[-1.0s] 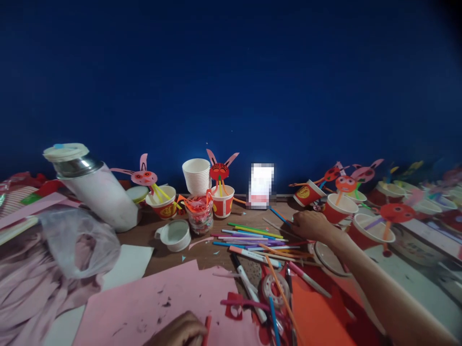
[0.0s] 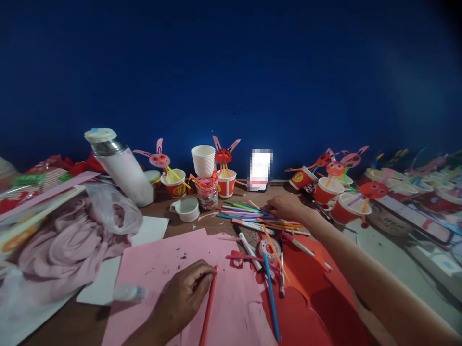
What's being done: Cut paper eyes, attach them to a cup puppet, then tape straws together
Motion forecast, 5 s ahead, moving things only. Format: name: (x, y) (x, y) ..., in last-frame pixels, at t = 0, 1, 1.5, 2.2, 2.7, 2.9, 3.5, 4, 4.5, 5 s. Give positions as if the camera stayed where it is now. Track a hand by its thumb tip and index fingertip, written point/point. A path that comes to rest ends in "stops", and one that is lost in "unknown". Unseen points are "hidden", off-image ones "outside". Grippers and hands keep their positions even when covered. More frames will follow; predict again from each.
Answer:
red-orange straw: (209, 306) (209, 306) (205, 309) (204, 276) (222, 270) (232, 260) (223, 264) (223, 256) (224, 248) (225, 239)
pink straw: (245, 258) (245, 258) (245, 258) (248, 252) (262, 256) (262, 254) (250, 250) (251, 253) (250, 252) (249, 257)
blue straw: (271, 296) (271, 296) (272, 253) (239, 215) hidden hidden hidden hidden hidden hidden
pale orange straw: (275, 253) (275, 253) (267, 249) (245, 222) stops
left hand: (211, 274)/(215, 280) (211, 295)/(206, 305) (204, 293)/(204, 304) (202, 262)/(200, 276) (225, 255)/(224, 251) (235, 246)/(232, 231) (252, 252)/(252, 254) (253, 254)/(252, 259) (250, 252)/(249, 255) (248, 264)/(251, 265)
right hand: (272, 210)/(272, 206) (287, 280)/(291, 295) (278, 271)/(282, 279) (257, 253)/(259, 259) (262, 254)/(267, 259) (263, 255)/(268, 260) (256, 263)/(262, 267) (257, 267)/(261, 273) (257, 264)/(257, 271) (257, 269)/(260, 279)

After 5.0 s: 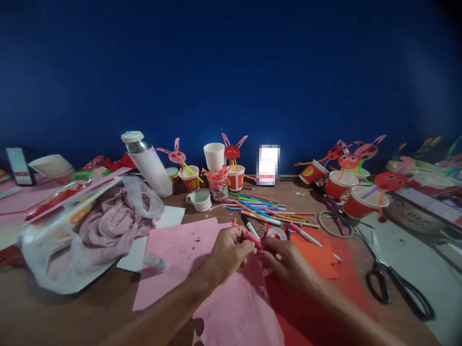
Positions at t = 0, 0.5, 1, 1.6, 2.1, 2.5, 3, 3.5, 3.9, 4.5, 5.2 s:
red-orange straw: (234, 227) (233, 235) (232, 235) (231, 253) (228, 255) (229, 244) (229, 244) (226, 248) (232, 237) (256, 250) (249, 261)
pink straw: (255, 241) (266, 247) (283, 283) (284, 255) (270, 261) (260, 259) (225, 241) (199, 231) (199, 233) (233, 243) (239, 262)
left hand: (252, 245)/(256, 246) (265, 259)/(267, 263) (269, 251)/(270, 252) (243, 219)/(247, 230) (240, 231)/(241, 237) (256, 280)/(251, 286) (226, 261)/(221, 274) (206, 240)/(212, 240) (208, 241)/(210, 239) (239, 253)/(238, 259) (250, 277)/(245, 281)
right hand: (261, 250)/(264, 260) (266, 251)/(263, 253) (293, 269)/(282, 273) (294, 219)/(288, 222) (281, 226)/(280, 230) (266, 229)/(267, 234) (237, 206)/(238, 217) (227, 248)/(234, 259) (235, 246)/(238, 262) (252, 257)/(256, 261) (246, 269)/(251, 273)

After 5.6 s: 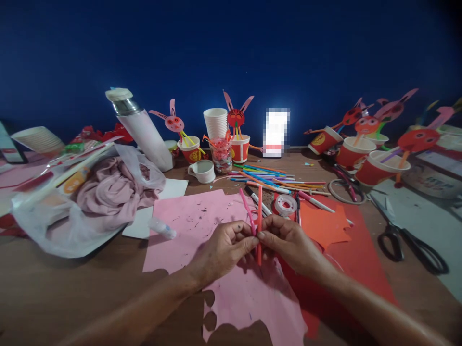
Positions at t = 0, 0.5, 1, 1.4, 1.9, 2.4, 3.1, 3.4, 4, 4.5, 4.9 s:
red-orange straw: (260, 225) (257, 226) (257, 227) (245, 214) (245, 214) (248, 212) (242, 213) (242, 213) (235, 211) stops
pink straw: (250, 221) (252, 226) (252, 227) (241, 215) (239, 214) (242, 212) (237, 213) (237, 211) (230, 211) (226, 209) (226, 209)
orange straw: (308, 190) (308, 190) (308, 190) (308, 190) (308, 190) (308, 190) (308, 190) (308, 190) (308, 190) (308, 190) (298, 188)
left hand: (262, 238)/(256, 243) (259, 242)/(258, 247) (259, 242)/(258, 247) (253, 228)/(250, 234) (254, 228)/(252, 231) (254, 228)/(253, 235) (255, 227)/(252, 245) (255, 228)/(254, 237) (244, 221)/(246, 233) (246, 221)/(246, 233) unknown
right hand: (257, 232)/(262, 236) (256, 235)/(254, 231) (254, 235)/(254, 232) (256, 235)/(257, 245) (256, 249)/(263, 257) (257, 246)/(263, 257) (254, 248)/(251, 258) (256, 246)/(247, 258) (274, 219)/(269, 229) (321, 174)/(315, 178) (309, 182)/(305, 187)

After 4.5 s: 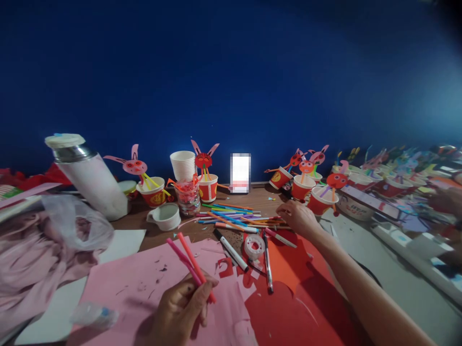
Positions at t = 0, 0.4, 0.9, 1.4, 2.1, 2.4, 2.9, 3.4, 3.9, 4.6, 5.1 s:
red-orange straw: (196, 267) (197, 267) (197, 267) (200, 265) (212, 274) (217, 282) (220, 287) (216, 274) (220, 281) (230, 279) (229, 279)
pink straw: (189, 268) (190, 268) (190, 267) (194, 265) (208, 275) (212, 283) (215, 288) (211, 275) (215, 282) (226, 278) (225, 279)
orange straw: (273, 227) (265, 225) (260, 224) (258, 228) (225, 292) (226, 304) (223, 305) (222, 276) (225, 285) (233, 281) (234, 284)
right hand: (281, 211)/(277, 215) (273, 218)/(271, 223) (269, 217)/(269, 221) (264, 224)/(262, 225) (242, 262)/(234, 273) (242, 271)/(231, 288) (235, 283)/(227, 299) (239, 242)/(234, 251) (226, 259)/(228, 276) (241, 248)/(247, 262) (240, 244)/(240, 254)

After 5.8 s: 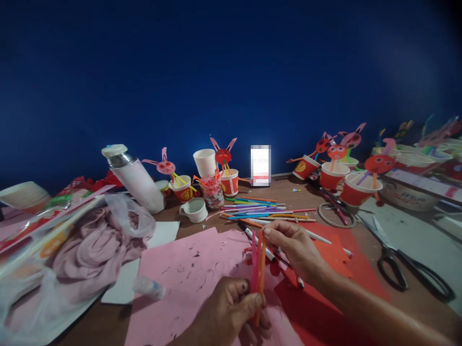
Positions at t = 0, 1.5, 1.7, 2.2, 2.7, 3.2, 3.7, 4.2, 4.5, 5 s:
red-orange straw: (258, 271) (224, 243) (225, 246) (225, 245) (225, 247) (222, 248) (221, 249) (222, 249) (222, 247) outside
pink straw: (254, 271) (220, 246) (221, 246) (221, 247) (222, 248) (218, 251) (217, 252) (218, 251) (217, 251) outside
orange straw: (263, 274) (228, 243) (229, 243) (228, 244) (229, 243) (226, 245) (226, 247) (226, 247) (226, 243) outside
left hand: (264, 294)/(265, 321) (236, 255)/(242, 262) (239, 259)/(242, 271) (238, 259)/(243, 270) (236, 259)/(247, 257) (236, 257)/(240, 275) (235, 256)/(238, 276) (235, 258)/(235, 282) (241, 265)/(241, 279) (248, 284)/(259, 326)
right hand: (264, 229)/(266, 240) (246, 260)/(248, 276) (237, 279)/(245, 296) (237, 281)/(255, 296) (237, 279)/(251, 302) (241, 273)/(245, 301) (241, 273)/(244, 303) (237, 279)/(245, 302) (241, 277)/(248, 300) outside

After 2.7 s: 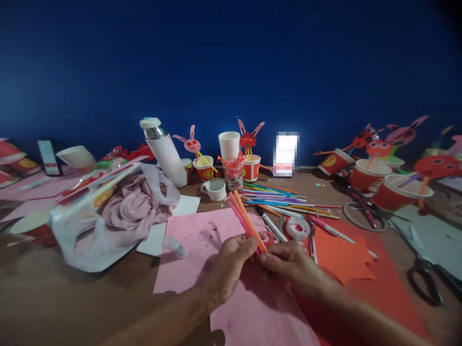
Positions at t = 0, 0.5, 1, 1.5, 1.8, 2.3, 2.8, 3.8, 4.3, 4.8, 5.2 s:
red-orange straw: (246, 225) (243, 225) (242, 226) (243, 226) (243, 224) (236, 338) outside (247, 285) (245, 288) (245, 294) (246, 292)
pink straw: (243, 226) (239, 227) (238, 228) (239, 227) (239, 227) (244, 340) outside (252, 285) (250, 288) (250, 294) (250, 292)
orange straw: (250, 222) (247, 223) (247, 225) (247, 225) (248, 221) (238, 324) (245, 340) (242, 282) (239, 289) stops
left hand: (257, 237)/(266, 238) (257, 236)/(258, 253) (256, 234)/(256, 253) (256, 236)/(253, 258) (262, 243)/(260, 256) (269, 260)/(277, 298) outside (268, 246)/(271, 261) (259, 245)/(270, 252) (259, 246)/(268, 258) (263, 246)/(268, 258)
right hand: (256, 255)/(266, 277) (261, 250)/(261, 276) (261, 250)/(260, 277) (257, 255)/(261, 277) (261, 253)/(264, 275) (296, 334)/outside outside (272, 238)/(259, 237) (266, 249)/(252, 237) (265, 252)/(249, 243) (264, 252)/(250, 233)

